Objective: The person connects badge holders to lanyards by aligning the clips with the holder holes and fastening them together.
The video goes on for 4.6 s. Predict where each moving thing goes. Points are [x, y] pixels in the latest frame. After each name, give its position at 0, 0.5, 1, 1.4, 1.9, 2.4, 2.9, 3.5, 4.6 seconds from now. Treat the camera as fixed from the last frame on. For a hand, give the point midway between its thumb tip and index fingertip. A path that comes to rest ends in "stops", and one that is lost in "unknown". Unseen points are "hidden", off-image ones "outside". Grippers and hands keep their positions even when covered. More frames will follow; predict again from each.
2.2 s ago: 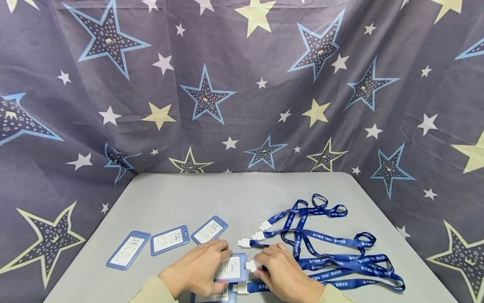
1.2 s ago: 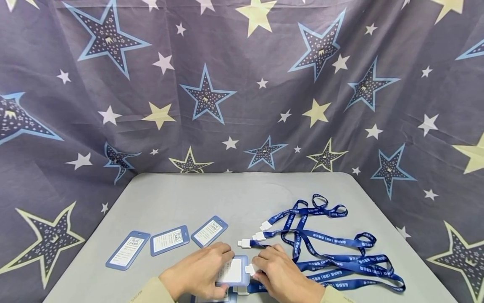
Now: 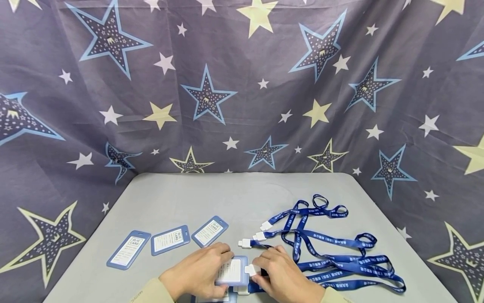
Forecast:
blue badge holder: [231, 271] [227, 267] [225, 263] [223, 261] [220, 260] stops
left hand: [225, 270] [222, 265] [219, 260] [218, 256] [215, 256] [213, 257] [215, 255] [219, 257] [217, 264]
right hand: [246, 270] [247, 261] [250, 260] [251, 260] [251, 260] [252, 260] [253, 259] [252, 259] [249, 257]

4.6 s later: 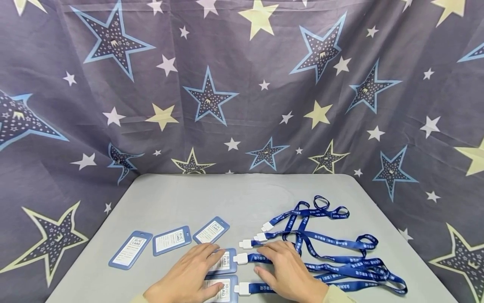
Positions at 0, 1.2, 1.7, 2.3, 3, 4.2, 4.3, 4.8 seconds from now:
left hand: [218, 265] [217, 269] [219, 270] [218, 271] [214, 270] [211, 270] stops
right hand: [250, 257] [245, 246] [245, 241] stops

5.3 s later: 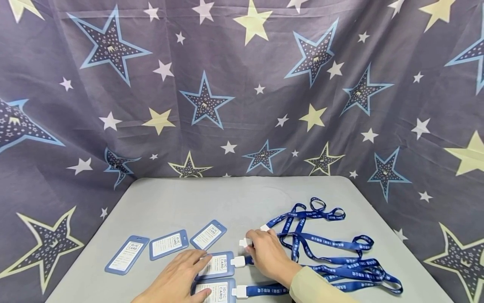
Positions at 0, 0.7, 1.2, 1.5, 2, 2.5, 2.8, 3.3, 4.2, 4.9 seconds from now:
left hand: [207, 271] [207, 267] [209, 265] [208, 261] [209, 250] [208, 241] [207, 237] [206, 233] [204, 234] [200, 238]
right hand: [240, 242] [244, 244] [246, 247] [247, 248] [249, 251] stops

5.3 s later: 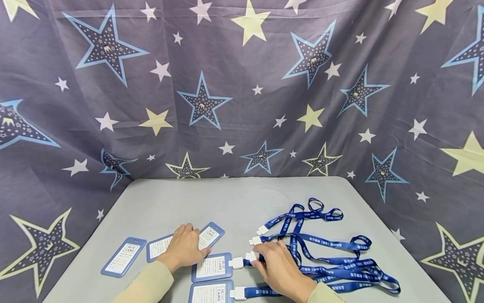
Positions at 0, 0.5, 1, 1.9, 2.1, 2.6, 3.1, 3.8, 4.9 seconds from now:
blue badge holder: [208, 237] [209, 237] [209, 237] [213, 242] [213, 243] [214, 248] [217, 252] [220, 258] [222, 262]
left hand: [198, 241] [198, 243] [198, 242] [203, 243] [203, 244] [204, 249] [206, 253] [210, 258] [212, 261]

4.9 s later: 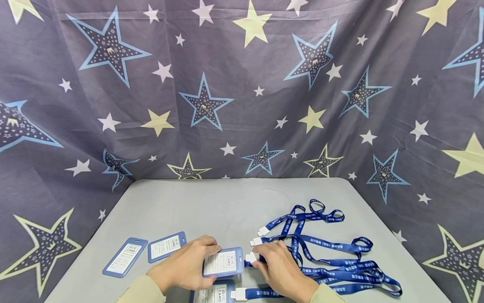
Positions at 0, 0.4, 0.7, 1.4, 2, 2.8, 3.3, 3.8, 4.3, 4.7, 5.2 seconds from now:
left hand: [213, 262] [214, 263] [215, 263] [215, 265] [215, 266] [216, 270] stops
right hand: [246, 255] [246, 257] [246, 259] [245, 261] [244, 262] stops

